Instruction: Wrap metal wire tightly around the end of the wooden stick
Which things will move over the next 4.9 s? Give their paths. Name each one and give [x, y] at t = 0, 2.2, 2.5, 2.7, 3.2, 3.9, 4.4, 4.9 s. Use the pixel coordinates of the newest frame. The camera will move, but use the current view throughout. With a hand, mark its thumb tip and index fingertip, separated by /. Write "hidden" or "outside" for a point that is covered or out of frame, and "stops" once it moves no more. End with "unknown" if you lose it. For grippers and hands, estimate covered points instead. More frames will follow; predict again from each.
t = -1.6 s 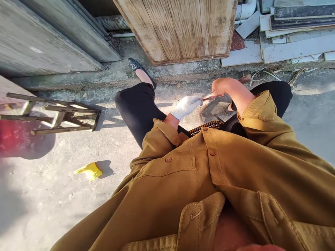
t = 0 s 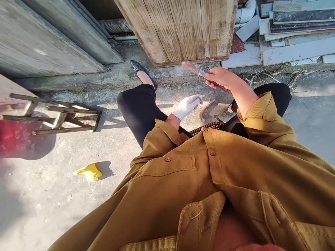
short wooden stick: [199, 72] [194, 77] [179, 49] [186, 41] [199, 73] [198, 50] [192, 90] [202, 30]
thin metal wire: [201, 75] [198, 77] [187, 53] [191, 47] [201, 72] [201, 51] [195, 88] [204, 35]
left hand: [200, 100]/[201, 104] [184, 87]/[184, 90] [180, 62]/[182, 70] [191, 73]/[192, 79] [190, 82]/[190, 87] [192, 80]/[192, 85] [186, 77]/[187, 82] [194, 82]/[193, 87]
right hand: [196, 74]/[206, 82] [200, 83]/[205, 81] [187, 63]/[193, 62] [192, 51]/[198, 55] [204, 76]/[208, 77] [202, 57]/[205, 62] [200, 92]/[205, 91] [202, 44]/[206, 49]

